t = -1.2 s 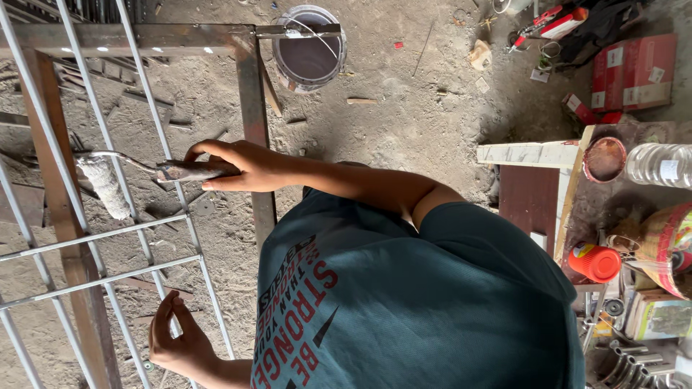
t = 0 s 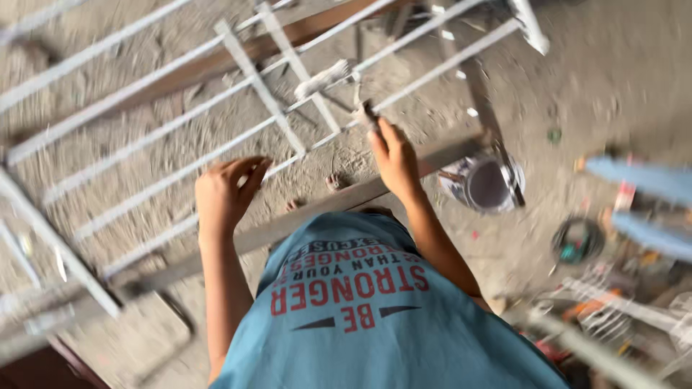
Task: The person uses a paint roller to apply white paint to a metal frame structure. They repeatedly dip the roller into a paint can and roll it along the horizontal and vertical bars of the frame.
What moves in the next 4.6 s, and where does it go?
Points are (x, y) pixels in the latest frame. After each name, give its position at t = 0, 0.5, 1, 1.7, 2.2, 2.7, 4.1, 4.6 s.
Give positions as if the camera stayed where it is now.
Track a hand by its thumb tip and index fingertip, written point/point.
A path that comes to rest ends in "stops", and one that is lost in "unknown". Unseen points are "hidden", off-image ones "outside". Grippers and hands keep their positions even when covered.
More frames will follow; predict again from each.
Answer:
small paint roller: (355, 89) (285, 5) (298, 25) (317, 52) (247, 38) hidden (465, 111) (523, 109)
left hand: (267, 166)/(262, 163) (211, 199)/(209, 197) (191, 173)/(191, 175) (205, 172)/(203, 172) (223, 182)/(221, 180) (181, 165)/(181, 162) (358, 145)/(358, 144) (397, 168)/(403, 142)
right hand: (374, 137)/(379, 120) (299, 35)/(302, 19) unknown

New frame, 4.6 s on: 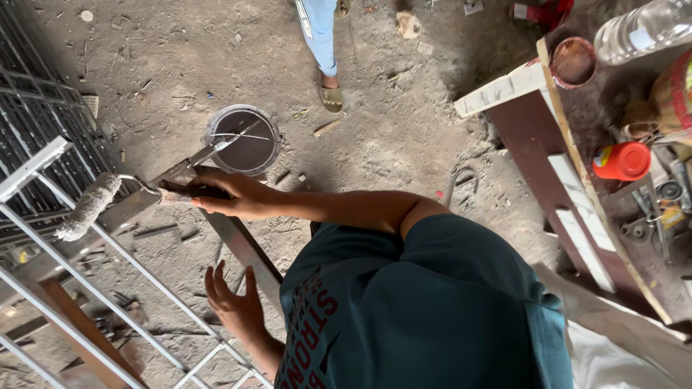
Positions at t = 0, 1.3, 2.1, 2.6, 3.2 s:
small paint roller: (135, 182) (148, 127) (236, 63) outside outside
left hand: (251, 267)/(221, 267) (219, 237)/(210, 245) (231, 235)/(212, 235) (229, 67)/(216, 62) (190, 90)/(193, 93)
right hand: (200, 205)/(192, 196) (205, 158)/(205, 140) (284, 106)/(291, 93) outside outside

